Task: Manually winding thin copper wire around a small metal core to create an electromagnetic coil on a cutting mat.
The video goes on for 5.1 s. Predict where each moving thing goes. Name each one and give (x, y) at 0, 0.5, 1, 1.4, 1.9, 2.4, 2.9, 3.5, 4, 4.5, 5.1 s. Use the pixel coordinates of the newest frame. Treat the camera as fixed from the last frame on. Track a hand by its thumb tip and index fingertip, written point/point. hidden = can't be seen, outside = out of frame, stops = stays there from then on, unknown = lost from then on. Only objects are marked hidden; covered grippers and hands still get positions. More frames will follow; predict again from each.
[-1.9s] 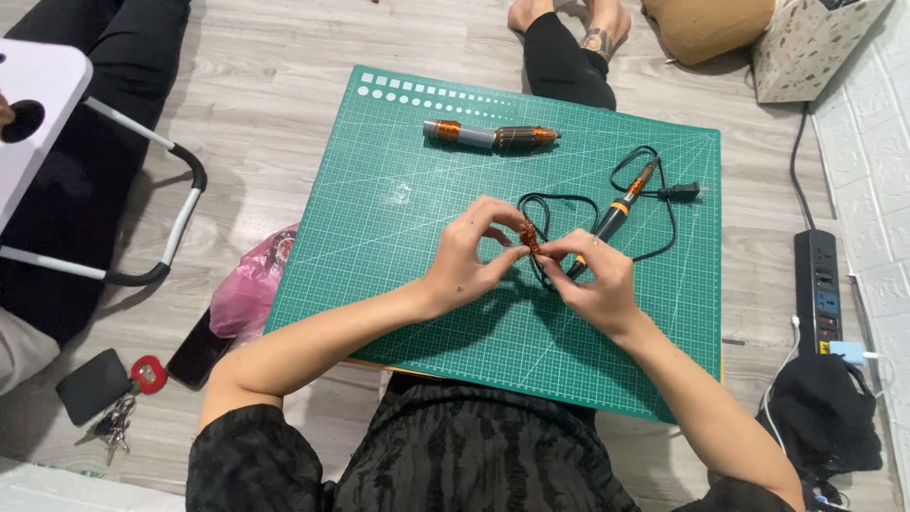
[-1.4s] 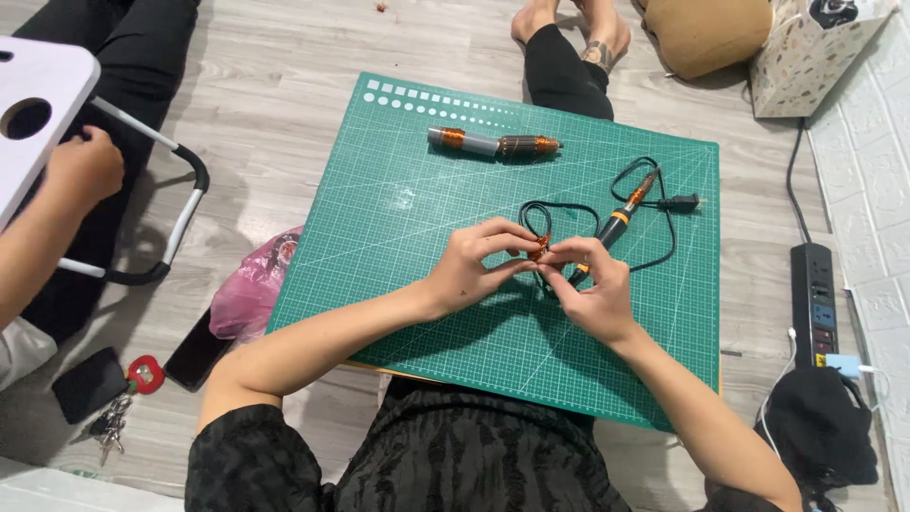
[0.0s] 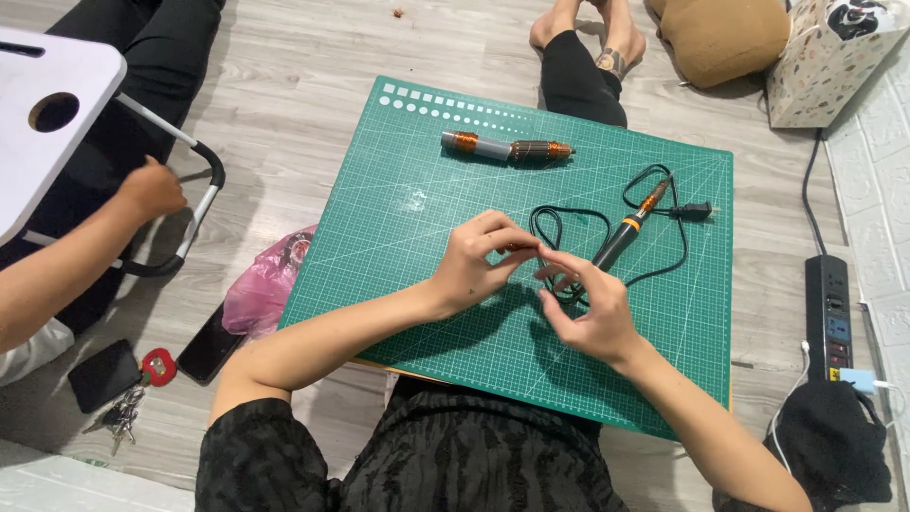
small crumpled copper-coloured bundle: (537, 250) (541, 258) (540, 256) (539, 247) (502, 178) (525, 213) (556, 263) (560, 262) (557, 271) (558, 268) (566, 301)
left hand: (533, 247)/(536, 247) (537, 255)/(539, 252) (537, 253)/(545, 248) (541, 252)/(546, 231) (501, 192)/(493, 177) (510, 206)/(509, 198) (536, 259)/(533, 247) (533, 258)/(546, 255) (537, 267)/(549, 264) (536, 266)/(546, 238) (556, 293)/(560, 285)
right hand: (542, 286)/(543, 247) (550, 289)/(556, 232) (546, 273)/(543, 246) (543, 273)/(545, 243) (552, 264)/(555, 232) (551, 266)/(560, 220) (546, 269)/(546, 249) (550, 280)/(549, 248) (567, 261)/(565, 248) (564, 266)/(563, 271) (565, 257)/(563, 304)

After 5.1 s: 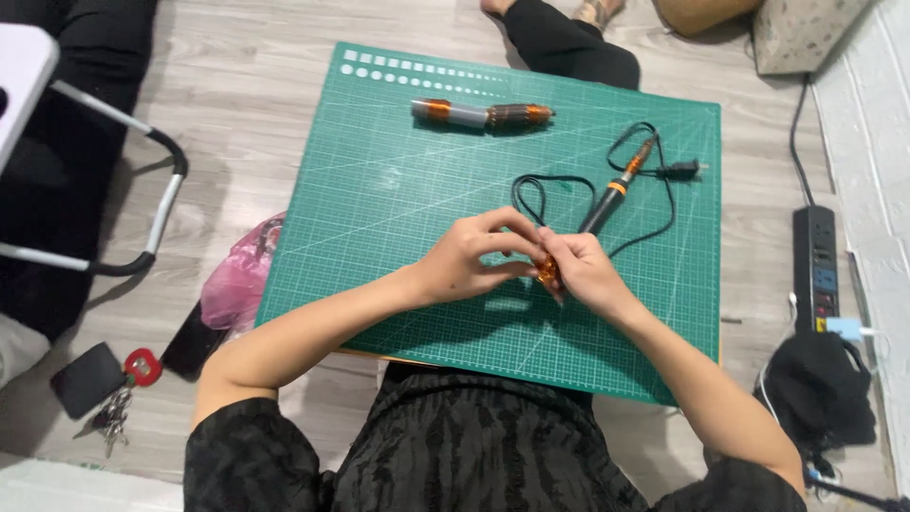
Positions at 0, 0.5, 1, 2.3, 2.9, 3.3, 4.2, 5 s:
small crumpled copper-coloured bundle: (549, 273) (533, 267) (536, 272) (534, 251) (539, 235) (760, 209) hidden hidden
grey metal cylinder with copper band: (449, 112) (449, 112) (449, 112) (449, 112) (449, 112) (449, 112) (449, 112) (425, 109)
left hand: (537, 266)/(541, 257) (531, 276)/(539, 274) (531, 283)/(527, 281) (525, 241)/(538, 236) (534, 256)/(542, 217) (507, 233)/(517, 196) (510, 125)/(512, 111) (501, 129)/(497, 112)
right hand: (547, 226)/(547, 276) (522, 238)/(543, 283) (523, 237)/(542, 277) (538, 240)/(534, 234) (555, 235)/(547, 224) (759, 222)/(780, 204) (814, 233)/(850, 205) (604, 125)/(604, 81)

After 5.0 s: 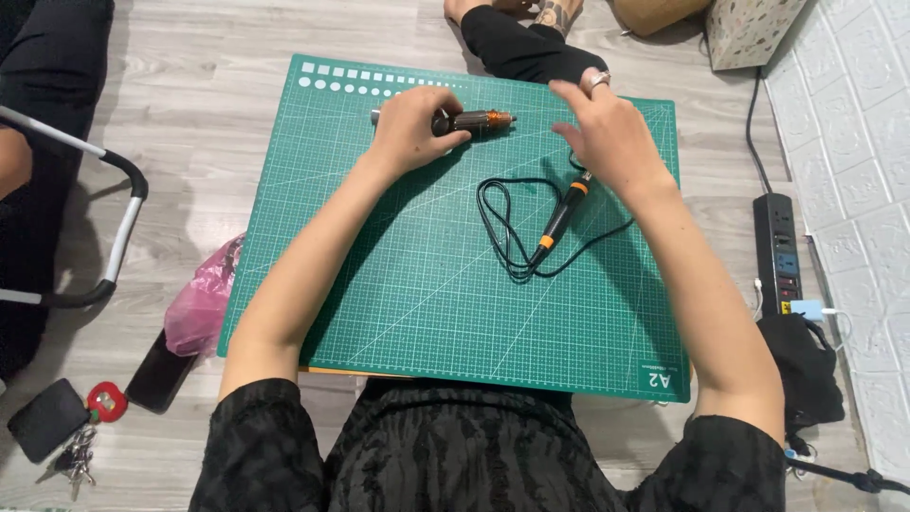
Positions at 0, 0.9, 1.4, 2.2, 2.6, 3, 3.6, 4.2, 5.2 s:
dark ribbed rotor core with copper tip: (479, 121) (481, 65) (507, 72) (473, 186) (456, 216) (472, 229) (477, 225) (463, 223) (469, 249)
grey metal cylinder with copper band: (378, 117) hidden hidden (415, 189) (445, 199) (441, 216) (453, 221) stops
left hand: (461, 133)/(455, 116) (477, 82)/(482, 67) (500, 88)/(500, 81) (479, 201)/(481, 184) (461, 230)/(462, 200) (466, 233)/(473, 211) (463, 227)/(478, 207) (463, 232)/(471, 201) (467, 251)/(476, 234)
right hand: (562, 125)/(559, 80) (702, 134)/(692, 152) (625, 149)/(636, 164) (552, 202)/(553, 186) (496, 234)/(499, 198) (495, 234)/(486, 205) (484, 246)/(473, 244) (491, 247)/(471, 238) (487, 243)/(485, 242)

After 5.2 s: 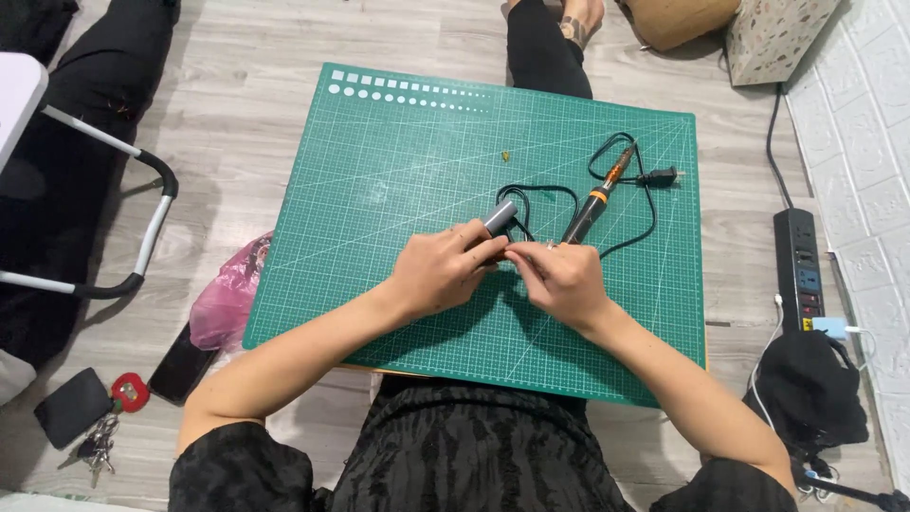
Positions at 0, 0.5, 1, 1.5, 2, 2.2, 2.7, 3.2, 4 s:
dark ribbed rotor core with copper tip: (493, 256) (484, 253) (486, 245) (494, 282) (487, 254) (497, 278) (488, 256) (488, 257) (492, 284)
left hand: (492, 258)/(502, 242) (499, 265)/(508, 241) (493, 258)/(498, 233) (499, 298)/(508, 275) (501, 270)/(506, 243) (500, 287)/(509, 269) (502, 266)/(506, 242) (493, 261)/(504, 247) (504, 298)/(509, 277)
right hand: (512, 250)/(510, 249) (525, 250)/(507, 250) (504, 266)/(501, 267) (526, 246)/(523, 251) (519, 259)/(522, 279) (525, 250)/(520, 256) (522, 264)/(502, 266) (515, 260)/(515, 263) (524, 253)/(520, 256)

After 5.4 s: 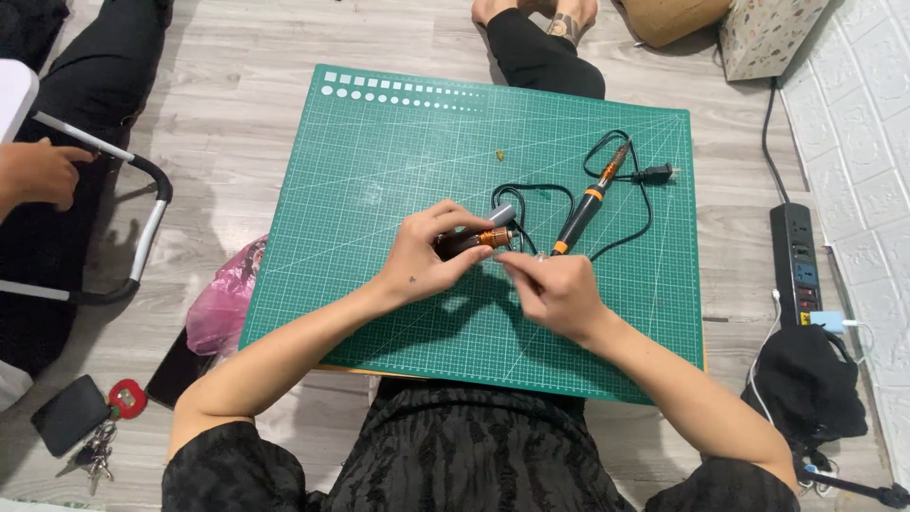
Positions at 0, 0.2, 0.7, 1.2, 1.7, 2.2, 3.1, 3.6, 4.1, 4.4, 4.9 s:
dark ribbed rotor core with copper tip: (476, 240) (482, 249) (481, 260) (488, 268) (480, 247) (489, 281) (483, 230) (486, 250) (459, 226) (448, 208) (431, 198)
left hand: (490, 246)/(494, 227) (495, 255)/(499, 232) (497, 271)/(497, 241) (502, 276)/(504, 257) (492, 254)/(493, 237) (502, 293)/(506, 274) (489, 235)/(488, 215) (489, 246)/(499, 231) (462, 209)/(481, 211) (451, 193)/(461, 179) (433, 179)/(445, 176)
right hand: (512, 262)/(503, 264) (515, 262)/(496, 266) (508, 267)/(503, 264) (520, 263)/(500, 261) (514, 267)/(502, 266) (525, 255)/(512, 257) (519, 262)/(497, 241) (519, 257)/(503, 255) (519, 258)/(498, 257) (519, 258)/(499, 255) (524, 251)/(510, 247)

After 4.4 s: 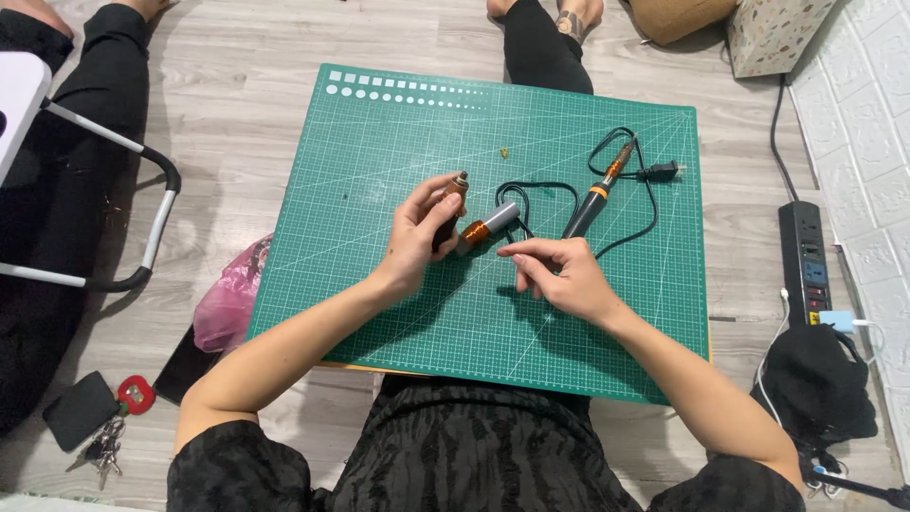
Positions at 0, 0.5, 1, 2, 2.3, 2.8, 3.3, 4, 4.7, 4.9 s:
dark ribbed rotor core with copper tip: (449, 208) (432, 197) (432, 195) (428, 188) (433, 189) (415, 175) (428, 180) (428, 180) (416, 172) (414, 169)
left hand: (452, 193)/(462, 179) (434, 178)/(446, 176) (434, 176)/(443, 174) (432, 171)/(440, 168) (438, 173)/(445, 165) (419, 160)/(427, 157) (437, 174)/(443, 164) (438, 174)/(444, 165) (424, 163)/(429, 156) (425, 161)/(429, 155)
right hand: (520, 257)/(500, 254) (525, 250)/(511, 245) (535, 234)/(529, 227) (527, 288)/(530, 283) (518, 316)/(524, 306) (504, 312)/(497, 307) (527, 264)/(519, 240) (544, 225)/(525, 223) (534, 233)/(526, 230) (517, 264)/(508, 263)

